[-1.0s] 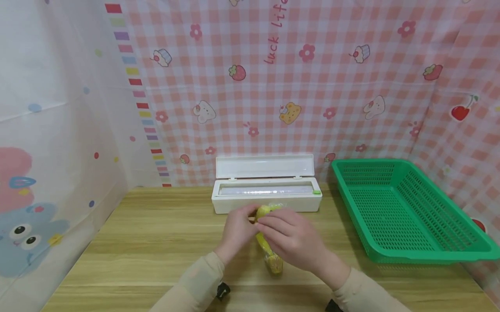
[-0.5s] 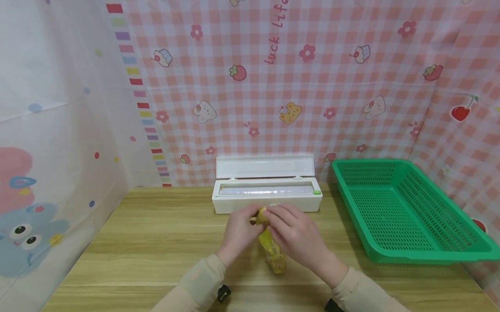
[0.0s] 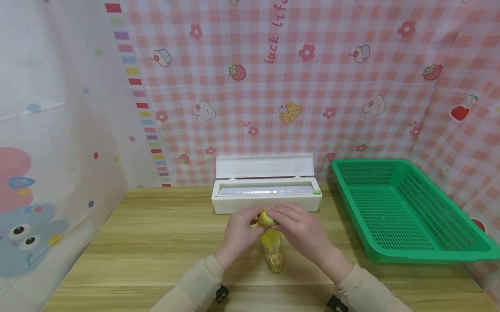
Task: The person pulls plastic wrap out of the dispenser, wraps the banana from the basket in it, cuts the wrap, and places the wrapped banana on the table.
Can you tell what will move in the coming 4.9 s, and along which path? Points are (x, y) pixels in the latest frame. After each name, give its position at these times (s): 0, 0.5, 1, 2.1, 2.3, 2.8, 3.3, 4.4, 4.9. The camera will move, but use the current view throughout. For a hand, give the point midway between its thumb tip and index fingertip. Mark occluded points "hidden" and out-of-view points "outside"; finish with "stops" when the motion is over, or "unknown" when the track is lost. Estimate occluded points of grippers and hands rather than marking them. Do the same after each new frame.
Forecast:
yellow banana in clear plastic wrap: (270, 239) (271, 239) (271, 242) (268, 238) (271, 238) (274, 223) (274, 217) (282, 206) (281, 206)
left hand: (268, 216) (267, 216) (269, 220) (269, 218) (268, 218) (258, 209) (255, 206) (244, 194) (247, 201)
right hand: (268, 217) (272, 217) (278, 217) (274, 213) (277, 205) (280, 204) (278, 213) (289, 212) (289, 212)

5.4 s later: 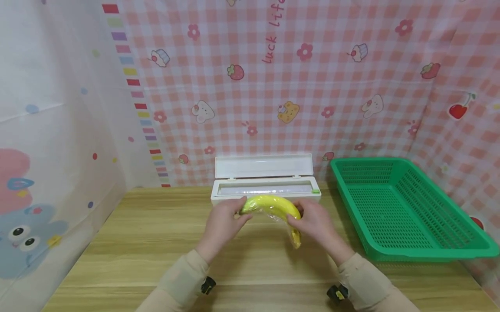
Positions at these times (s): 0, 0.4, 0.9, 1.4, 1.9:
yellow banana in clear plastic wrap: (278, 205) (276, 209) (273, 222) (274, 229) (274, 230)
left hand: (249, 204) (245, 211) (241, 229) (241, 236) (246, 238)
right hand: (287, 210) (284, 214) (279, 225) (279, 231) (279, 231)

